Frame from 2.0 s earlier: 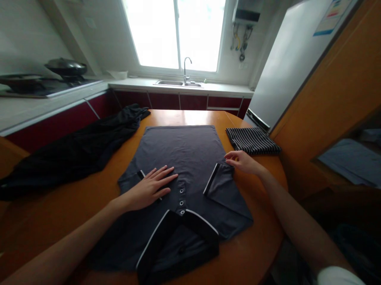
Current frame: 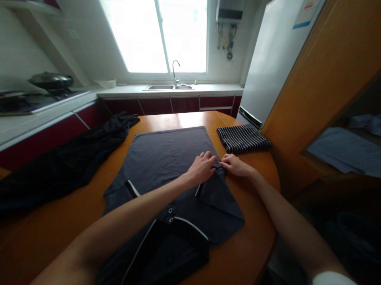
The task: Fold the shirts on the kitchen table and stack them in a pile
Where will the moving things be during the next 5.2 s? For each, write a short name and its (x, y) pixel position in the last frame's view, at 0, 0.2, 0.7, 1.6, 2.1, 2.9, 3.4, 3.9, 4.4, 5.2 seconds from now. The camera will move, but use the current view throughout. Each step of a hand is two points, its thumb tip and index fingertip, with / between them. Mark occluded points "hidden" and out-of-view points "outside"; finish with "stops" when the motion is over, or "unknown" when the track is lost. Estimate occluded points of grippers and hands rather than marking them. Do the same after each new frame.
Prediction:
dark gray polo shirt: (170, 179) (171, 182) (171, 182) (171, 182) (171, 185) (175, 188) (175, 190) (175, 190) (174, 192) (171, 191)
left hand: (215, 169)/(218, 163) (231, 211)/(235, 201) (235, 224)/(235, 226) (211, 189)/(220, 187) (226, 227)/(236, 201) (130, 180)/(137, 171) (131, 183)/(139, 172) (116, 183)/(118, 183) (107, 185)/(120, 177) (121, 180)/(125, 178)
right hand: (218, 164)/(222, 169) (220, 164)/(223, 169) (218, 167)/(223, 170) (217, 168)/(222, 169) (224, 159)/(224, 161) (205, 170)/(205, 159) (195, 182)/(191, 169) (232, 153)/(228, 151) (228, 157)/(224, 156) (216, 161)/(213, 161)

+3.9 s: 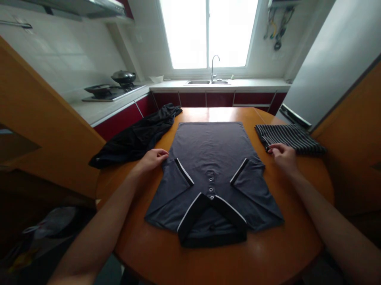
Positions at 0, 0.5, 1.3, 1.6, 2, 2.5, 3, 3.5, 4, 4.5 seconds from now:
left hand: (169, 156)/(169, 157) (164, 156)/(171, 153) (173, 154)/(174, 155) (169, 152)/(169, 152) (166, 151)/(166, 151) (172, 153)/(172, 153) (176, 154)/(177, 154) (187, 158)/(191, 157) (206, 226)/(217, 198) (203, 246)/(213, 205)
right hand: (273, 149)/(268, 148) (267, 154)/(263, 153) (255, 155)/(251, 155) (263, 152)/(261, 155) (261, 157)/(261, 161) (244, 160)/(242, 150) (233, 170)/(232, 159) (232, 176)/(226, 162) (228, 232)/(213, 199) (238, 196)/(226, 184)

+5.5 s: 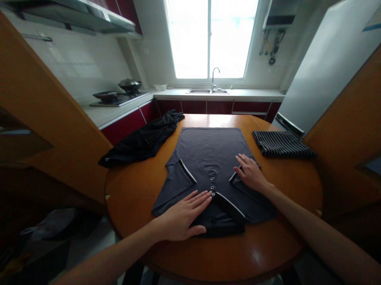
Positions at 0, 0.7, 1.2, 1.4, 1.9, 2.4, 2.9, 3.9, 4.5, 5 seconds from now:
left hand: (205, 233)/(215, 198) (200, 244)/(210, 202) (190, 237)/(203, 213) (188, 227)/(201, 214) (191, 212)/(196, 211) (191, 198)/(195, 194) (191, 199)/(195, 192) (179, 208)/(177, 208) (172, 205)/(171, 210) (172, 213)/(179, 205)
right hand: (236, 167)/(236, 157) (229, 214)/(217, 191) (235, 231)/(224, 219) (237, 224)/(226, 220) (237, 209)/(231, 207) (235, 197)/(232, 197) (238, 196)/(232, 194) (262, 210)/(261, 213) (262, 205)/(263, 210) (247, 219)/(239, 201)

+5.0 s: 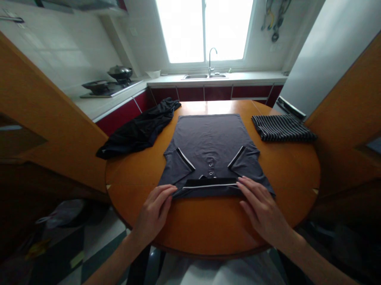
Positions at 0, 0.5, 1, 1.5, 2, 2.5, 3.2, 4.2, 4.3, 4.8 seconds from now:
left hand: (170, 198)/(177, 191) (202, 212)/(206, 186) (174, 193)/(177, 191) (178, 191)/(178, 195) (177, 188)/(178, 191) (209, 213)/(213, 185) (202, 204)/(205, 179) (205, 206)/(211, 183) (203, 203)/(207, 180) (198, 196)/(201, 176)
right hand: (244, 201)/(237, 185) (228, 209)/(225, 184) unknown

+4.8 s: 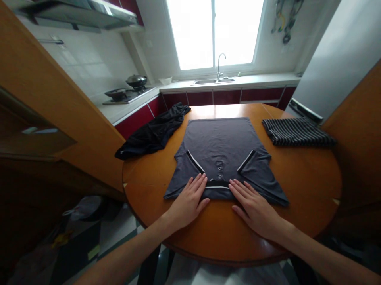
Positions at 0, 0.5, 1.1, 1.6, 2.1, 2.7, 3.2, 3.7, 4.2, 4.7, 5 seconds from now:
dark gray polo shirt: (220, 159) (220, 158) (221, 161) (219, 159) (218, 152) (217, 152) (217, 152) (218, 151) (218, 148) stops
left hand: (208, 198)/(210, 179) (203, 194)/(220, 186) (198, 198)/(214, 191) (201, 182)/(203, 182) (201, 160)/(200, 161) (180, 163)/(177, 164) (180, 165)/(178, 166) (180, 166)/(179, 166) (181, 149)/(180, 149) (187, 144)/(185, 144) (203, 145)/(205, 139)
right hand: (236, 204)/(227, 186) (248, 196)/(230, 188) (253, 199)/(238, 196) (248, 179)/(239, 181) (234, 160)/(231, 160) (253, 158)/(259, 163) (258, 163)/(259, 162) (261, 156)/(261, 158) (261, 143)/(261, 144) (252, 139)/(252, 140) (233, 142)/(230, 138)

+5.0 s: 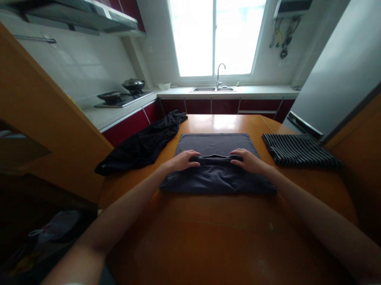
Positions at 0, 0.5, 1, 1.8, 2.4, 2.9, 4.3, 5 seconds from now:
dark gray polo shirt: (215, 165) (214, 164) (216, 165) (215, 165) (217, 171) (220, 178) (219, 176) (218, 176)
left hand: (199, 163)/(201, 156) (202, 161)/(203, 161) (212, 163)/(215, 154) (174, 191)/(178, 180) (163, 200)/(171, 200) (186, 180)/(192, 174) (196, 170)/(199, 161) (193, 167)/(191, 167)
right hand: (232, 160)/(229, 155) (227, 159)/(226, 160) (221, 160)/(218, 153) (257, 189)/(254, 182) (278, 202)/(273, 205) (248, 179)/(244, 178) (241, 174)/(240, 164) (262, 176)/(266, 179)

